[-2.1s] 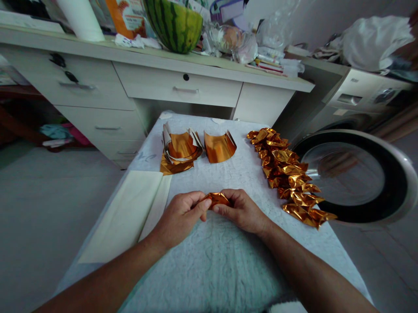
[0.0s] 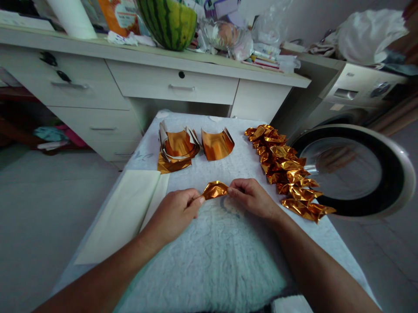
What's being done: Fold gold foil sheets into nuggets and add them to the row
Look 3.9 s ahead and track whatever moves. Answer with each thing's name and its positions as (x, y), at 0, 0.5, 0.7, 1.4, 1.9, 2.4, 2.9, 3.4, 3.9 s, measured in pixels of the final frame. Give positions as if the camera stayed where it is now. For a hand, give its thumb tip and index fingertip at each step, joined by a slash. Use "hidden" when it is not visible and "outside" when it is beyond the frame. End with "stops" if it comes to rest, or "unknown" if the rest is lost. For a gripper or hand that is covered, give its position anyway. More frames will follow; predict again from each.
folded gold foil nugget: (216, 190) (210, 195) (209, 195) (206, 196) (210, 195) stops
left hand: (204, 198)/(198, 213) (198, 205)/(197, 209) (200, 202)/(207, 203) (197, 204)/(202, 204) (196, 205)/(203, 203) (195, 205)/(203, 203) (195, 206)/(203, 204) (203, 207)/(204, 200) (201, 201)/(205, 197)
right hand: (226, 190)/(232, 199) (225, 193)/(227, 197) (224, 193)/(218, 196) (207, 200)/(213, 197) (220, 195)/(222, 189) (226, 193)/(226, 186) (235, 190)/(228, 186) (224, 198)/(220, 191) (223, 196)/(218, 195)

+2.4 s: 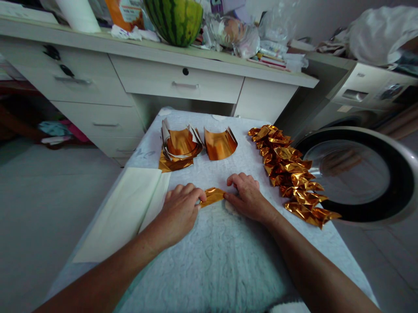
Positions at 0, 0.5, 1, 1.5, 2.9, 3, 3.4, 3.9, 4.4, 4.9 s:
left hand: (196, 205)/(204, 203) (196, 206)/(204, 204) (203, 208)/(205, 201) (202, 201)/(206, 197) (201, 193)/(206, 190) (200, 193)/(205, 190) (199, 192)/(205, 190) (198, 194)/(203, 188) (198, 197)/(206, 189) (199, 197)/(206, 189)
right hand: (227, 194)/(227, 187) (236, 191)/(230, 187) (226, 199)/(222, 191) (224, 197)/(219, 196) (224, 193)/(219, 195) (223, 194)/(218, 194) (220, 196)/(215, 196) stops

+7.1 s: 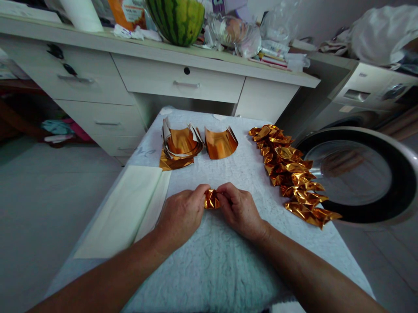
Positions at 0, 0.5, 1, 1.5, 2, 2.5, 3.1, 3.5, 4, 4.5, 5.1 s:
folded gold foil nugget: (212, 199) (212, 198) (212, 199) (212, 197) (210, 198) (211, 197) (213, 188) (232, 171) (301, 137) (298, 139) hidden
left hand: (202, 197)/(209, 191) (201, 197)/(207, 191) (201, 197)/(207, 191) (204, 194)/(208, 188) (201, 195)/(208, 188) (200, 195)/(208, 185) (208, 194)/(207, 177) (207, 200)/(205, 177) (204, 202)/(206, 180) stops
right hand: (220, 195)/(217, 195) (220, 196)/(217, 196) (220, 196)/(217, 197) (222, 195)/(220, 193) (220, 198)/(217, 197) (221, 196)/(219, 192) (231, 190)/(229, 190) (248, 174)/(244, 175) (316, 146)/(312, 143) (312, 146)/(309, 144) (286, 139)/(282, 140)

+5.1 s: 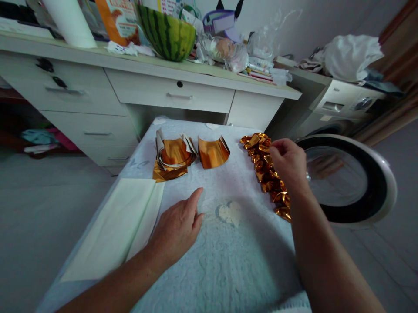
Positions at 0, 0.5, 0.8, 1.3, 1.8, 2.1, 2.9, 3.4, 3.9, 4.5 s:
gold foil sheet with white back: (213, 154) (213, 154) (215, 154) (217, 158) (218, 160) (215, 160) (214, 158) (213, 153) (214, 154) (217, 183)
left hand: (198, 215)/(202, 192) (198, 214)/(203, 193) (198, 215)/(203, 194) (198, 215)/(203, 194) (198, 215)/(204, 195) (198, 215)/(204, 196) (198, 216)/(205, 197) (199, 216)/(205, 199) (198, 217)/(205, 199) (195, 198)/(189, 182)
right hand: (273, 149)/(270, 149) (227, 154)/(232, 157) (232, 155)/(231, 158) (238, 157)/(234, 159) (240, 159)/(237, 162) (233, 163)/(231, 161) (228, 160)/(228, 160) (226, 159)/(225, 159) (226, 159)/(231, 159) (239, 173)/(242, 174)

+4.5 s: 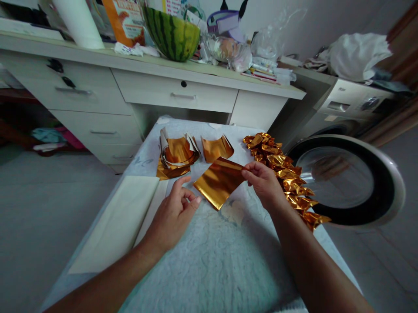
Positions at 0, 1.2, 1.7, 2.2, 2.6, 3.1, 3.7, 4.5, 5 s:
gold foil sheet with white back: (219, 182) (214, 207) (214, 202) (212, 201) (207, 200) (208, 204) stops
left hand: (198, 196)/(192, 180) (196, 199)/(197, 185) (200, 203)/(204, 190) (197, 192)/(204, 193) (197, 193)/(198, 197) stops
right hand: (242, 172)/(245, 173) (242, 206)/(235, 206) (224, 191)/(226, 192) (222, 193)/(226, 183) (220, 194)/(221, 182) (222, 191)/(223, 192) stops

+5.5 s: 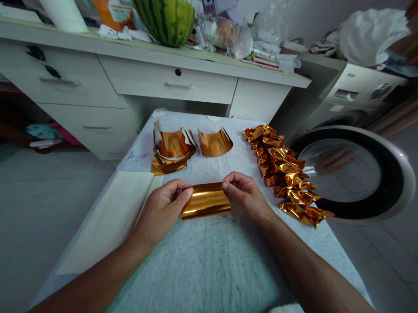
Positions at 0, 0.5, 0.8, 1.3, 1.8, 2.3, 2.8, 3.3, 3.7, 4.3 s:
left hand: (194, 190)/(192, 196) (193, 190)/(192, 196) (193, 190)/(191, 197) (193, 191)/(191, 199) (194, 195)/(193, 201) (192, 198)/(189, 202) (195, 198)/(201, 203) (202, 205)/(207, 198) (203, 212)/(213, 209) (186, 231)/(201, 220)
right hand: (222, 184)/(225, 189) (222, 184)/(225, 189) (222, 185)/(225, 188) (222, 185)/(224, 189) (222, 187)/(222, 193) (220, 189)/(221, 194) (220, 189)/(221, 187) (218, 190)/(213, 194) (215, 197)/(213, 195) (212, 204)/(214, 194)

